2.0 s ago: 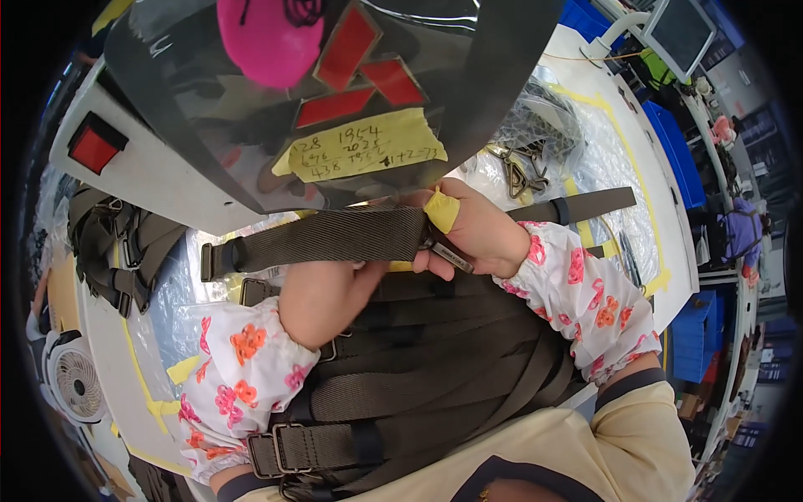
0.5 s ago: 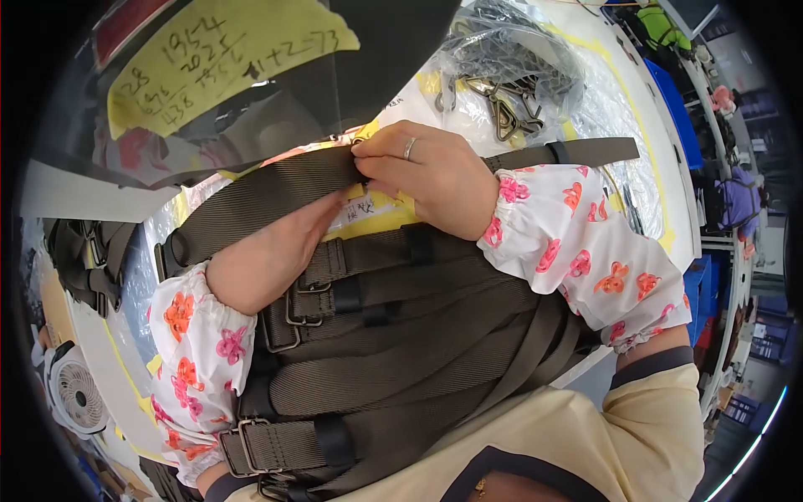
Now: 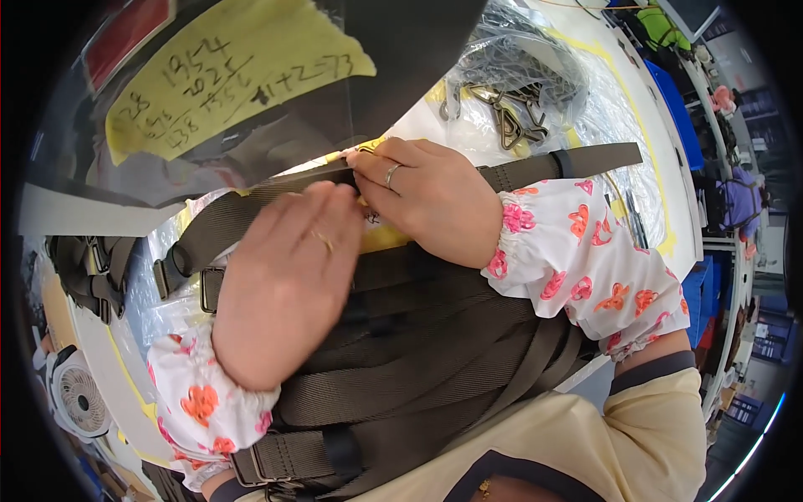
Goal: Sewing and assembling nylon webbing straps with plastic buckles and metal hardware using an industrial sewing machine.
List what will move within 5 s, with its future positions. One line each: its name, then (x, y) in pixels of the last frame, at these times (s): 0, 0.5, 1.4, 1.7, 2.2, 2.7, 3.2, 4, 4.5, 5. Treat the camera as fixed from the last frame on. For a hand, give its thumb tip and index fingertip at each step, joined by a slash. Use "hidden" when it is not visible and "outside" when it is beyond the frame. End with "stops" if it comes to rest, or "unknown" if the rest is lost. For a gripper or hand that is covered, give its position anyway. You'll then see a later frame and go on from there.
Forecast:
olive webbing strap with snap hook: (251, 205) (201, 237) (199, 229) (198, 221) (181, 234) (182, 231) (200, 229) (185, 225) (190, 225) (194, 241)
left hand: (342, 252)/(351, 216) (315, 210)/(339, 188) (305, 208)/(318, 182) (302, 200)/(317, 177) (295, 183)/(310, 156) (296, 200)/(322, 170) (313, 217)/(324, 202) (284, 188)/(316, 161) (290, 198)/(308, 171) (296, 208)/(316, 180)
right hand: (388, 206)/(367, 179) (393, 203)/(369, 179) (392, 196)/(381, 185) (389, 188)/(384, 182) (389, 164)/(369, 156) (397, 184)/(369, 163) (393, 198)/(377, 189) (401, 164)/(377, 162) (401, 168)/(375, 161) (383, 191)/(358, 175)

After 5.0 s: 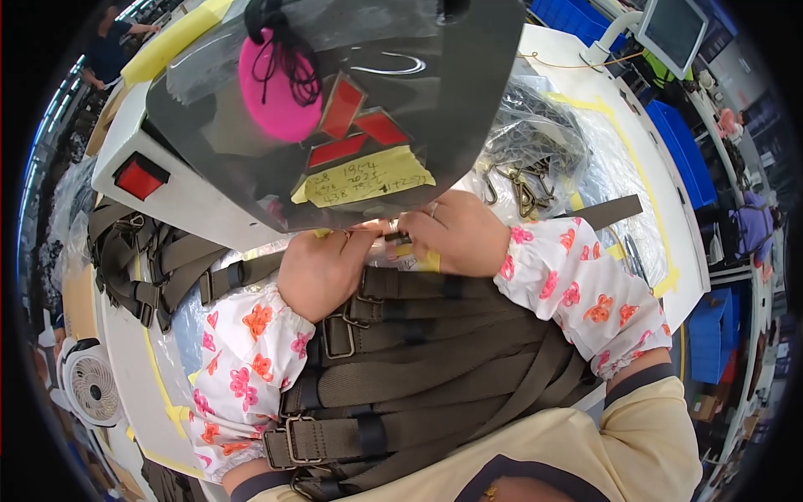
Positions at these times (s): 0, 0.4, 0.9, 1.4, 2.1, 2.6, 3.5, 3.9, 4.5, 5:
olive webbing strap with snap hook: (261, 267) (269, 276) (346, 271) (222, 258) hidden hidden hidden hidden hidden hidden
olive webbing strap with metal slider: (587, 216) (587, 216) (587, 216) (587, 216) (527, 244) (536, 253) (280, 273) (292, 301) (281, 300) (267, 295)
metal snap hook: (522, 192) (522, 192) (522, 192) (522, 192) (522, 192) (522, 192) (519, 199) (519, 211) (429, 228) (412, 258)
left hand: (350, 251)/(369, 230) (347, 266)/(367, 256) (368, 286)/(364, 269) (162, 290)/(176, 252) (221, 242)/(216, 220) (379, 305)/(386, 260) (343, 272)/(343, 238) (377, 304)/(385, 275) (405, 313)/(392, 279) (386, 260)/(375, 246)
right hand: (421, 243)/(404, 229) (414, 263)/(397, 256) (407, 270)/(392, 256) (388, 276)/(371, 260) (532, 258)/(513, 227) (444, 307)/(432, 285) (517, 204)/(525, 188) (528, 210)/(529, 200) (436, 232)/(418, 216) (420, 257)/(396, 218)

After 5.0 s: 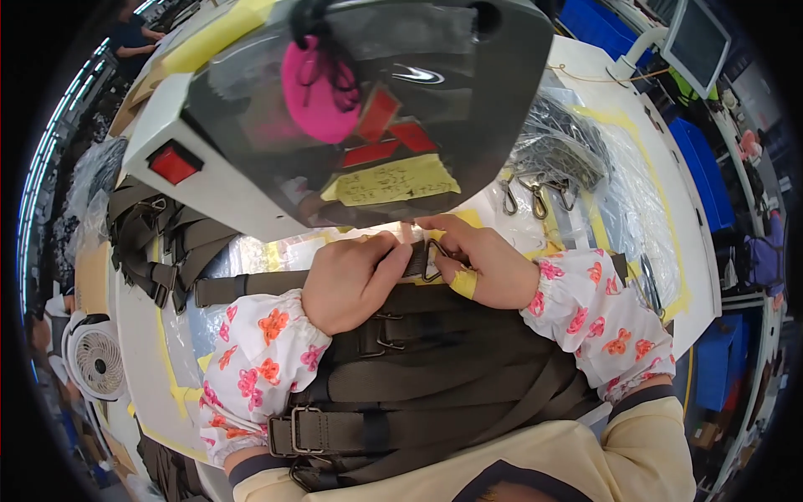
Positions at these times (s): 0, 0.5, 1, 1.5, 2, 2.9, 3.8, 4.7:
olive webbing strap with metal slider: (291, 282) (245, 291) (276, 275) (300, 270) (328, 273) (328, 269) (395, 246) (371, 253)
metal snap hook: (435, 259) hidden hidden hidden hidden hidden (485, 242) hidden
left hand: (409, 261)/(400, 247) (449, 252)/(435, 236) (455, 261)/(436, 236) (429, 241)/(426, 231) (410, 266)/(418, 232) (431, 261)/(433, 242) (397, 261)/(412, 244) (401, 279)/(410, 255)
right hand: (442, 261)/(422, 221) (457, 255)/(467, 245) (447, 221)/(441, 241) (443, 238)/(438, 259) (432, 231)/(429, 262) (439, 229)/(442, 244) (437, 252)/(441, 212) (441, 242)/(429, 221)

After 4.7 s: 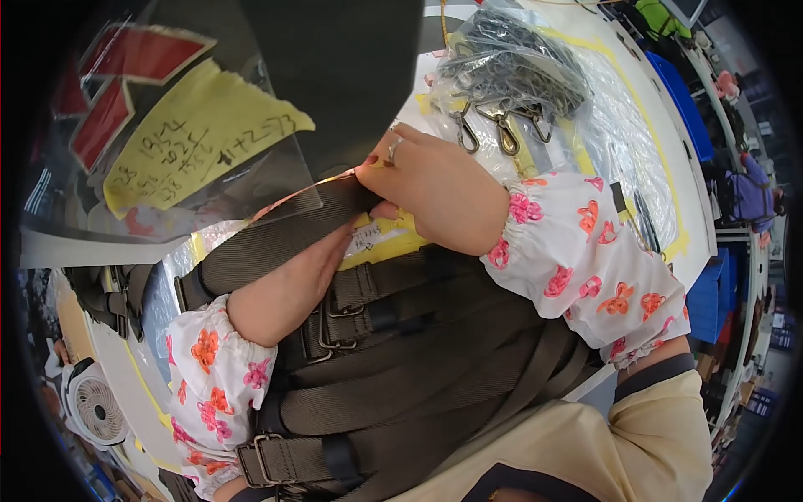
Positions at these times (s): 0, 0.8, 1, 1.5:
olive webbing strap with metal slider: (282, 236) (224, 256) (217, 250) (225, 255)
left hand: (342, 251)/(349, 220) (327, 236)/(337, 210) (327, 230)/(337, 212) (319, 245)/(338, 212)
right hand: (384, 198)/(364, 175) (393, 220)/(372, 197) (388, 212)/(370, 191) (396, 221)/(385, 212)

